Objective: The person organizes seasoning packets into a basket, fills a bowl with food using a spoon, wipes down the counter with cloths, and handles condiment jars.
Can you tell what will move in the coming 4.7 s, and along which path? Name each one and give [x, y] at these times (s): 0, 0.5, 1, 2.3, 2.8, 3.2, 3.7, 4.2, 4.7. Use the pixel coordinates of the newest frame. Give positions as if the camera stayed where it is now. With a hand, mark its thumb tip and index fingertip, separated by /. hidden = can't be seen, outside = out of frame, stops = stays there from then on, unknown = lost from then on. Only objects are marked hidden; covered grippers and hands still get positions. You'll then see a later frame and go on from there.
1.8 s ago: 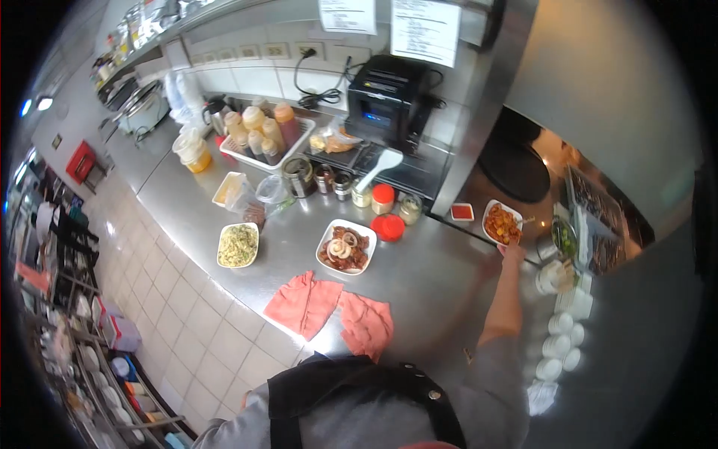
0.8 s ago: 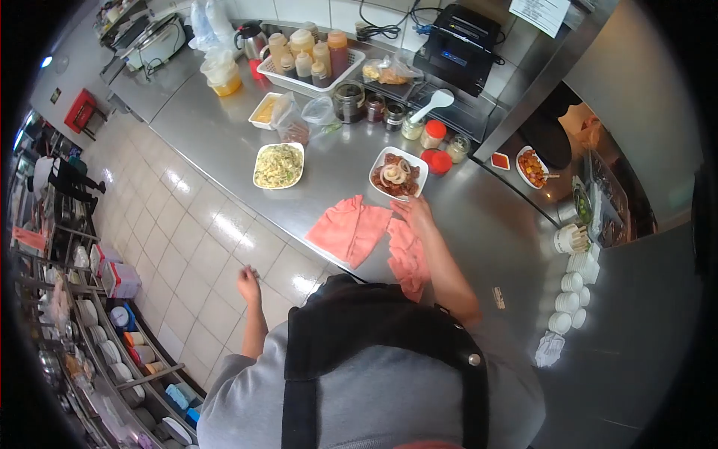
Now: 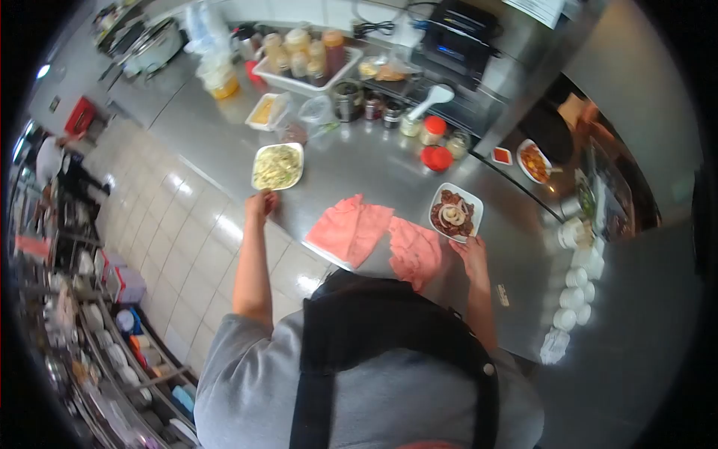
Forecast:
white bowl of meat with onion rings: [455, 213] [535, 203] [538, 191] [556, 142] stops
white bowl of pale yellow-green food: [277, 167] [277, 167] [278, 166] [297, 171] [350, 192] [464, 224] [539, 187] [563, 127] [563, 127]
pink cloth: [350, 229] [350, 229] [350, 229] [354, 222] [374, 238] [377, 229] [377, 229] [375, 229] [368, 224]
left hand: [267, 184]/[269, 188] [236, 189]/[245, 189] [260, 182]/[262, 181] [301, 190]/[307, 190] [333, 209]/[339, 207] [417, 235]/[419, 219] [409, 265]/[422, 241] [410, 264]/[422, 239] [400, 257]/[413, 235]
right hand: [468, 231]/[463, 226] [536, 216]/[533, 214] [541, 203]/[535, 199] [351, 215]/[347, 198] [385, 202]/[383, 197] [474, 243]/[466, 242] [541, 202]/[533, 202] [524, 207]/[523, 203] [495, 294]/[498, 288]

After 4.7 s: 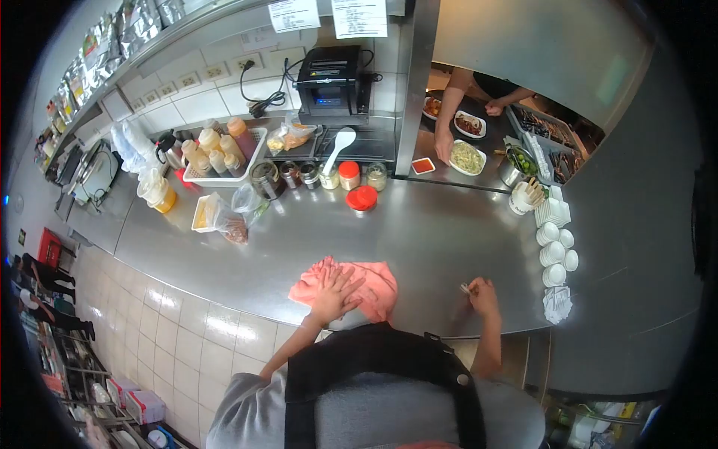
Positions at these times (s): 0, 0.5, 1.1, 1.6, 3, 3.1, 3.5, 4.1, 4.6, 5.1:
pink cloth: [320, 283] [310, 284] [264, 287] stops
pink cloth: [375, 288] [365, 283] [303, 258] stops
small white order ticket: [294, 15] [294, 15] [357, 244] [369, 269] [369, 269] [369, 270] [371, 269] [371, 269] [374, 273] [319, 109]
left hand: [360, 299]/[363, 276] [347, 292]/[347, 273] [300, 274]/[291, 256] [362, 284]/[364, 267] [359, 284]/[363, 268] [359, 284]/[363, 268] [360, 284]/[364, 267] [359, 284]/[363, 267] [362, 287]/[364, 271] [309, 123]/[305, 115]
right hand: [469, 291]/[470, 284] [326, 109]/[320, 85] [362, 247]/[361, 241] [379, 283]/[377, 275] [380, 283]/[375, 274] [376, 285]/[371, 277] [400, 278]/[396, 272] [402, 273]/[399, 267] [389, 270]/[392, 258] [415, 263]/[418, 253]

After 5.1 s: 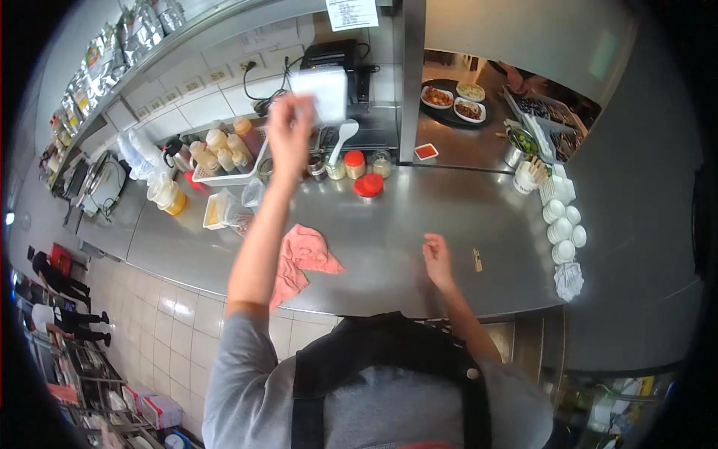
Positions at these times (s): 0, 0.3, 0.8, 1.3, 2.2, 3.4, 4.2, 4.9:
pink cloth: [287, 278] [287, 278] [287, 278] [287, 278] [274, 286] [293, 292] [322, 291] [321, 290]
pink cloth: [313, 249] [313, 249] [313, 249] [313, 249] [309, 241] [326, 252] [341, 265] [438, 217]
small white order ticket: [321, 95] [296, 19] [300, 12] stops
wooden clothespin: [478, 259] [478, 259] [477, 254] [497, 251] stops
left hand: [312, 108]/[308, 101] [290, 22]/[286, 9] [311, 140]/[313, 134] [266, 379]/[263, 375] [342, 430]/[344, 429] [260, 270]/[259, 264] [323, 274]/[316, 263] [320, 273]/[309, 263]
right hand: [424, 243]/[426, 233] [448, 260]/[449, 253] [476, 260]/[480, 247] [400, 249]/[396, 237] [273, 293]/[259, 284] [309, 272]/[299, 260] [365, 280]/[364, 255] [451, 217]/[450, 208]

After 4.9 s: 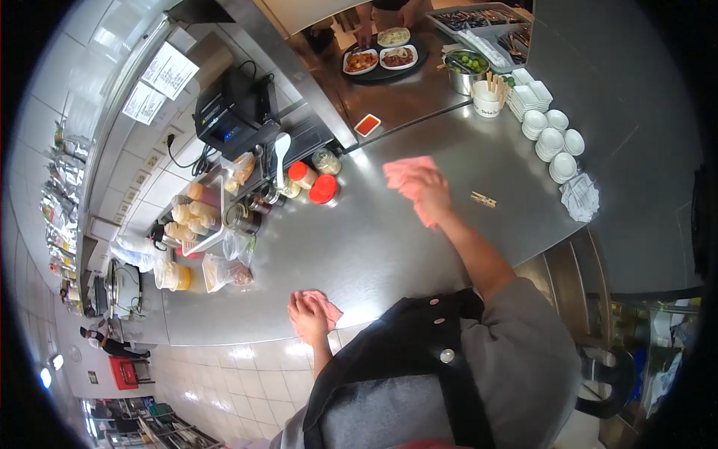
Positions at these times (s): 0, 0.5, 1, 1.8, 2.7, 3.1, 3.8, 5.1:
pink cloth: [320, 310] [320, 310] [320, 307] [310, 300] stops
pink cloth: [413, 183] [365, 242] [414, 148] [352, 226] [366, 237] [436, 159] [419, 187] [429, 186]
left hand: [311, 296]/[298, 290] [310, 296]/[299, 290] [311, 294]/[299, 286] [301, 287]/[285, 284] stops
right hand: [414, 186]/[409, 177] [372, 252]/[365, 245] [410, 150]/[411, 138] [347, 219]/[339, 218] [367, 246]/[357, 239] [426, 158]/[425, 149] [414, 187]/[414, 175] [417, 185]/[417, 170]

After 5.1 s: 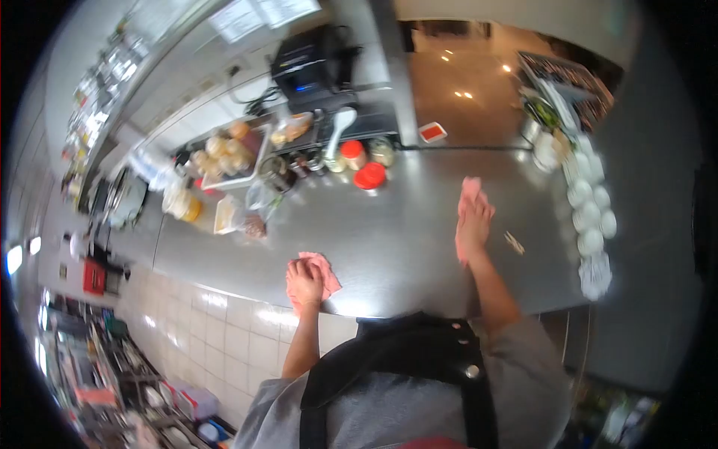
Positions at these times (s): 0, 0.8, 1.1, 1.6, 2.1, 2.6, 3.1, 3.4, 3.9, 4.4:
pink cloth: [316, 277] [309, 279] [307, 282] [306, 286] [325, 292] stops
pink cloth: [470, 211] [402, 256] [407, 249] [409, 223] [369, 243] [369, 236] [372, 237] [372, 271] [375, 274] [376, 278]
left hand: [311, 263]/[303, 260] [311, 264]/[301, 260] [308, 265]/[299, 261] [311, 268]/[300, 263] [336, 278]/[326, 266] stops
right hand: [462, 207]/[466, 193] [395, 249]/[390, 237] [420, 226]/[419, 213] [388, 229]/[385, 211] [353, 252]/[347, 236] [352, 245]/[346, 231] [358, 250]/[350, 234] [361, 283]/[350, 268] [364, 288]/[354, 271] [367, 296]/[356, 277]

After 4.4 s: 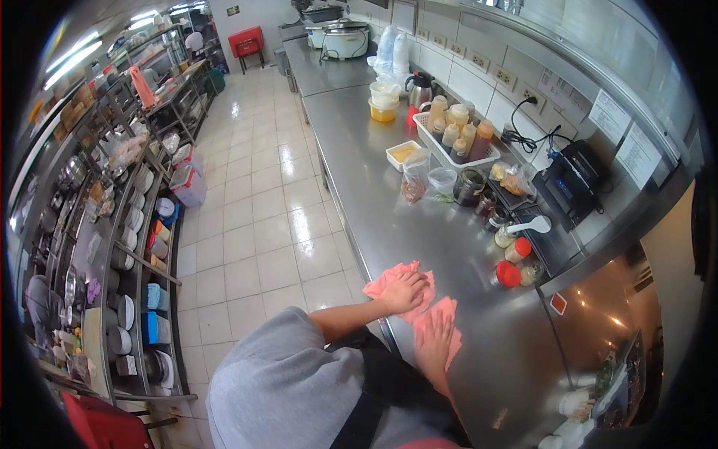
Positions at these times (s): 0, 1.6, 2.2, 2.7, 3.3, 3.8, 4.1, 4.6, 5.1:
pink cloth: [402, 290] [432, 288] [429, 259] [442, 227] [380, 238] [399, 292] [392, 235] [396, 233] [410, 226]
pink cloth: [438, 330] [458, 355] [460, 348] [463, 338] [465, 334] [465, 334] [456, 343] stops
left hand: [420, 293]/[425, 282] [441, 286]/[443, 264] [439, 263]/[442, 242] [457, 230]/[455, 210] [395, 244]/[395, 224] [410, 299]/[422, 276] [404, 237]/[404, 216] [409, 236]/[408, 216] [418, 235]/[425, 217]
right hand: [418, 330]/[430, 312] [451, 344]/[467, 332] [454, 337]/[468, 325] [458, 325]/[466, 312] [459, 324]/[468, 310] [458, 325]/[468, 312] [497, 273]/[501, 273] [523, 218]/[536, 222] [538, 212]/[546, 223]

